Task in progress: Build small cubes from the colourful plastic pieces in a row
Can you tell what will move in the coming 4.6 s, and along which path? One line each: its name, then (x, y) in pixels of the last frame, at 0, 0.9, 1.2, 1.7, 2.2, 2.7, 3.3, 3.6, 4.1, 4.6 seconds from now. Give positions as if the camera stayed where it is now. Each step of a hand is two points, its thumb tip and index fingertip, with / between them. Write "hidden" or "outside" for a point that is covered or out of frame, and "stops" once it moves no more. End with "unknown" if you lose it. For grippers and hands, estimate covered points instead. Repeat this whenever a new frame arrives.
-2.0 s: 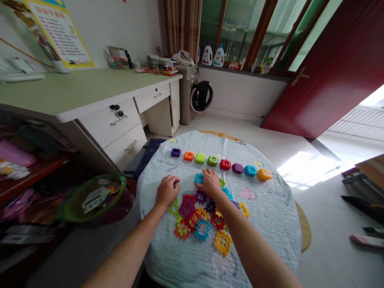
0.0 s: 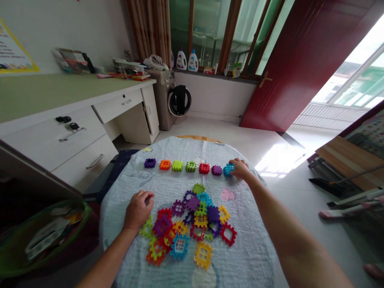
purple plastic pieces: (193, 204) (193, 204) (193, 204) (193, 204) (193, 204) (192, 204) (194, 202) (179, 208) (177, 208) (177, 198)
right hand: (233, 173)/(229, 164) (222, 197)/(219, 189) (221, 206)/(220, 202) (219, 212)/(218, 201) (212, 214)/(214, 201) (191, 210)/(192, 197) (193, 208)/(194, 197) (177, 217)/(179, 205) (177, 216)/(180, 205) (182, 201)/(179, 198)

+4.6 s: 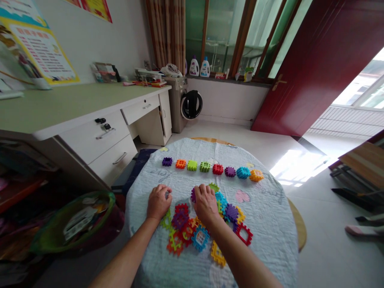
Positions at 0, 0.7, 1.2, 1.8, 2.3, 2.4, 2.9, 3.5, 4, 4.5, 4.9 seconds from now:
purple plastic pieces: (194, 195) (195, 201) (189, 205) (192, 202) (234, 193) (235, 193) (233, 191) (229, 170) stops
dark violet solid plastic piece: (232, 212) (232, 212) (232, 212) (232, 212) (232, 212) (232, 212) (232, 212) (232, 212) (232, 212) (226, 221) hidden
left hand: (168, 195)/(171, 193) (168, 195)/(171, 193) (168, 194)/(171, 193) (168, 194)/(170, 193) (168, 194)/(171, 192) (168, 194)/(171, 192) (169, 194)/(171, 192) (169, 194)/(171, 193) (177, 196)/(177, 192) (206, 220)/(210, 210) (203, 218)/(210, 209)
right hand: (198, 198)/(195, 195) (192, 206)/(196, 200) (189, 211)/(194, 202) (194, 210)/(196, 200) (234, 201)/(235, 192) (233, 200)/(234, 192) (232, 195)/(234, 189) (231, 176)/(229, 168) (236, 209)/(236, 197) (228, 233)/(218, 212) (224, 215)/(226, 204)

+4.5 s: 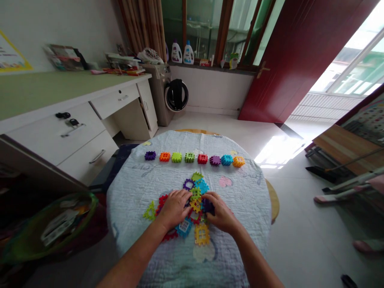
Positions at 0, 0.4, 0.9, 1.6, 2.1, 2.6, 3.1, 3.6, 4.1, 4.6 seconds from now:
dark violet solid plastic piece: (208, 206) hidden hidden hidden (192, 204) (192, 204) (192, 204) (191, 192) (191, 192) (188, 185)
green window plastic piece: hidden hidden hidden (189, 189) (189, 188) (170, 183) stops
left hand: (190, 207)/(194, 197) (187, 205)/(193, 196) (195, 209)/(206, 195) (187, 210)/(197, 205) (186, 193)/(189, 180) (177, 200)/(184, 193) (176, 198)/(184, 191) (186, 197)/(195, 194) (192, 197)/(199, 193) (188, 188)/(190, 176)
right hand: (210, 215)/(200, 198) (206, 200)/(208, 190) (228, 189)/(230, 182) stops

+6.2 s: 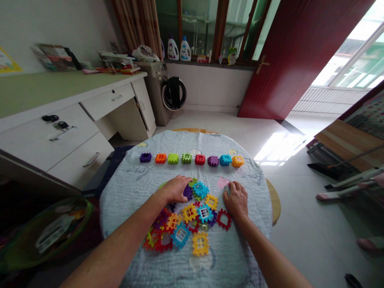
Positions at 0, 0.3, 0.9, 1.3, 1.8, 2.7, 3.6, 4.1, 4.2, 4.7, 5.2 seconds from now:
dark violet solid plastic piece: (188, 192) (188, 194) (189, 193) (189, 191) (183, 193) (154, 180) (156, 179) (146, 156) (146, 155) (147, 157) (148, 158)
left hand: (186, 200)/(193, 182) (185, 201)/(193, 182) (186, 203)/(189, 193) (187, 198)/(190, 190) (181, 201)/(187, 190) (153, 187)/(157, 172) (153, 186)/(157, 177) (142, 164)/(147, 154) (143, 161)/(148, 152) (142, 163)/(150, 151) (144, 164)/(151, 157)
right hand: (227, 191)/(228, 185) (227, 191)/(228, 185) (227, 191)/(228, 185) (228, 191)/(229, 184) (188, 193)/(184, 191) (228, 188)/(229, 182) stops

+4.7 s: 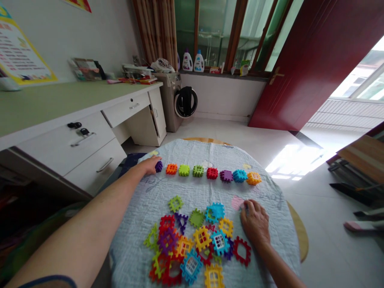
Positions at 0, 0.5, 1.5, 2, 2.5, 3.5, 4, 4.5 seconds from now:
green window plastic piece: (175, 204) (175, 204) (175, 204) (179, 202) (180, 196) (183, 191) (200, 168) (199, 170)
left hand: (152, 172)/(161, 160) (154, 174)/(162, 166) (177, 208)/(174, 200) (179, 208)/(178, 197) (177, 203)/(183, 186) (183, 195)/(186, 185) (198, 175)/(200, 166) (197, 174)/(200, 160)

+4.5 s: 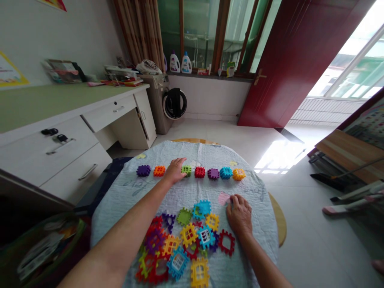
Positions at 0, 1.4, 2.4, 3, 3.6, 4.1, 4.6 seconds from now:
left hand: (185, 174)/(187, 161) (185, 190)/(190, 181) (199, 224)/(203, 202) (207, 212)/(207, 192) (144, 229)/(147, 218) (148, 226)/(154, 210) (169, 259)/(168, 219)

